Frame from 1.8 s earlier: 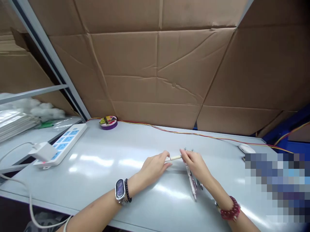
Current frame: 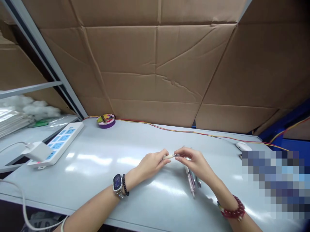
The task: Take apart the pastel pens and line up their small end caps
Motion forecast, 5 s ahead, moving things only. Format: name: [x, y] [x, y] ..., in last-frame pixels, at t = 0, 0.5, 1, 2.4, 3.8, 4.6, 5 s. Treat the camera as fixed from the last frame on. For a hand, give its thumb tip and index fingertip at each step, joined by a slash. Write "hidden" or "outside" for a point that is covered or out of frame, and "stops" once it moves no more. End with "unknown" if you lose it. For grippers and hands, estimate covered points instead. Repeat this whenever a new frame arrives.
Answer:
cream pen: [166, 157] [166, 155] [150, 149] stops
pink pen: [189, 179] [189, 179] [189, 179] [170, 160] [167, 160] [166, 158] [164, 158]
small silver end cap: hidden [179, 153] [165, 172] stops
left hand: [170, 160]/[167, 159] [166, 158]/[175, 153] [158, 150]/[159, 150] [170, 159]/[170, 162] [167, 154]/[171, 161] [169, 159]/[169, 160] [166, 158]/[167, 158]
right hand: [176, 157]/[174, 156] [181, 148]/[179, 150] [172, 173]/[164, 178] [178, 150]/[178, 165] [178, 157]/[180, 160] [178, 155]/[178, 167] [175, 156]/[175, 164]

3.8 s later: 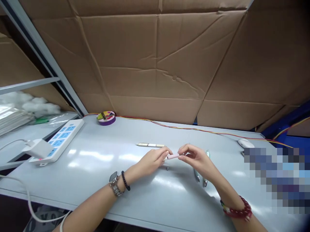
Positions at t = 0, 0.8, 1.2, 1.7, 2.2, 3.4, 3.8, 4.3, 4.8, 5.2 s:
pink pen: [169, 157] [167, 156] [165, 156] [164, 154] [164, 153] [159, 147] [155, 149] [153, 148] [147, 150] [147, 150]
light blue pen: [196, 171] [196, 171] [196, 171] [196, 171] [196, 171] [196, 171] [196, 171] [193, 152] [172, 167] [166, 163]
small silver end cap: hidden hidden hidden [178, 153] [179, 150] [175, 169] stops
left hand: [168, 151]/[172, 158] [170, 157]/[170, 157] [167, 156]/[168, 155] [160, 156]/[174, 153] [161, 154]/[175, 151] [164, 145]/[167, 142] [161, 149]/[160, 149] [158, 147]/[159, 145] [174, 157]/[173, 153] [171, 156]/[168, 162]
right hand: [179, 155]/[181, 157] [179, 152]/[179, 164] [176, 153]/[176, 162] [178, 153]/[176, 155] [183, 147]/[183, 152] [182, 169]/[176, 175] [182, 160]/[179, 160] [196, 154]/[197, 157] [180, 154]/[181, 163] [185, 149]/[194, 164]

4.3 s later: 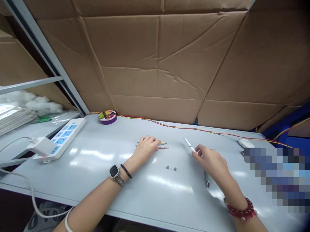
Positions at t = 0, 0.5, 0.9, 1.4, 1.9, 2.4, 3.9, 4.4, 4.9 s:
light blue pen: [193, 150] [174, 162] [168, 158] [171, 155] [169, 156] [170, 157] [165, 154] [154, 147] [155, 151]
small silver end cap: hidden hidden hidden hidden hidden hidden [182, 151] [181, 166] [182, 170]
left hand: [158, 146]/[159, 144] [174, 156]/[173, 151] [171, 155]/[168, 161] [171, 153]/[166, 160] [168, 152]/[164, 160] [168, 152]/[165, 161] [166, 153]/[176, 150] [159, 148]/[164, 143] [157, 152]/[162, 149]
right hand: [196, 153]/[197, 156] [180, 153]/[181, 162] [185, 148]/[194, 162] [183, 150]/[183, 154] [181, 155]/[180, 156] [181, 155]/[180, 157] [185, 151]/[184, 152] [185, 167]/[180, 169] [185, 172]/[181, 173]

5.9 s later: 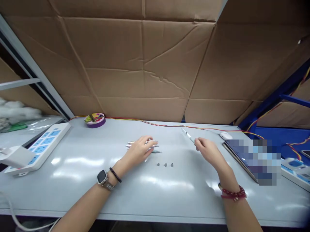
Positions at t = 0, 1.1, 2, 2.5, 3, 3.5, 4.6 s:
light blue pen: [146, 151] [133, 149] stops
mint green pen: [193, 141] [159, 151] [155, 157] [154, 155] [156, 152] stops
left hand: [151, 148]/[157, 145] [159, 152]/[160, 153] [156, 152]/[161, 150] [160, 157]/[158, 157] [156, 154]/[167, 151] [154, 153]/[168, 150] [157, 153]/[164, 148]
right hand: [196, 141]/[199, 150] [171, 148]/[175, 158] [169, 155]/[170, 157] [168, 154]/[173, 163] [172, 151]/[168, 150] [173, 150]/[170, 154] [171, 152]/[168, 154]

